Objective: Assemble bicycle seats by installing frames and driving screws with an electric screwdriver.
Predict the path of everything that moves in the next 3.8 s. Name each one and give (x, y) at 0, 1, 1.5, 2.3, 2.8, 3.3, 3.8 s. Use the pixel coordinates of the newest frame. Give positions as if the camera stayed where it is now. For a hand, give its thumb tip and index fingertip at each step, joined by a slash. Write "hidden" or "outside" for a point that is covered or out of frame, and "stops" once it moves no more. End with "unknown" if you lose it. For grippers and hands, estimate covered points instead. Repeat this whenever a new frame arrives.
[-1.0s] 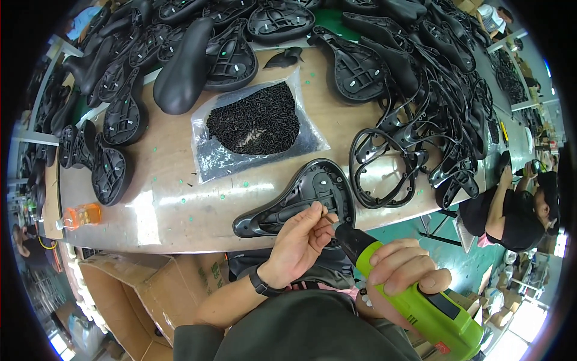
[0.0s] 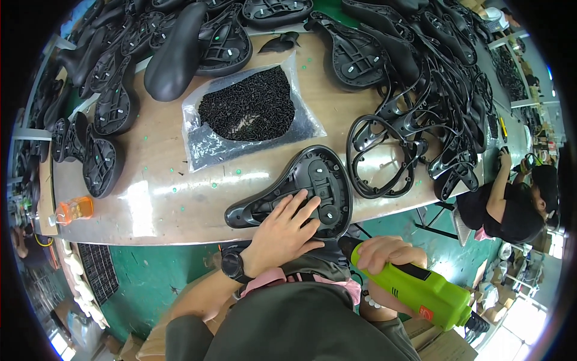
green electric screwdriver: (408, 283) (416, 283) (386, 211) (381, 284) (378, 283) (349, 290) (326, 273)
black bicycle seat: (300, 192) (299, 192) (286, 197) (281, 196) (288, 197) (285, 195) (286, 192)
left hand: (319, 245)/(314, 222) (312, 226)/(305, 209) (227, 110)/(224, 108) (302, 233)/(295, 220) (295, 232)/(285, 219) (297, 232)/(285, 227) (295, 234)/(288, 227)
right hand: (418, 329)/(394, 260) (404, 291)/(406, 251) (391, 252)/(370, 156) (398, 346)/(364, 245) (394, 325)/(378, 244) (309, 276)/(331, 249) (310, 284)/(303, 248)

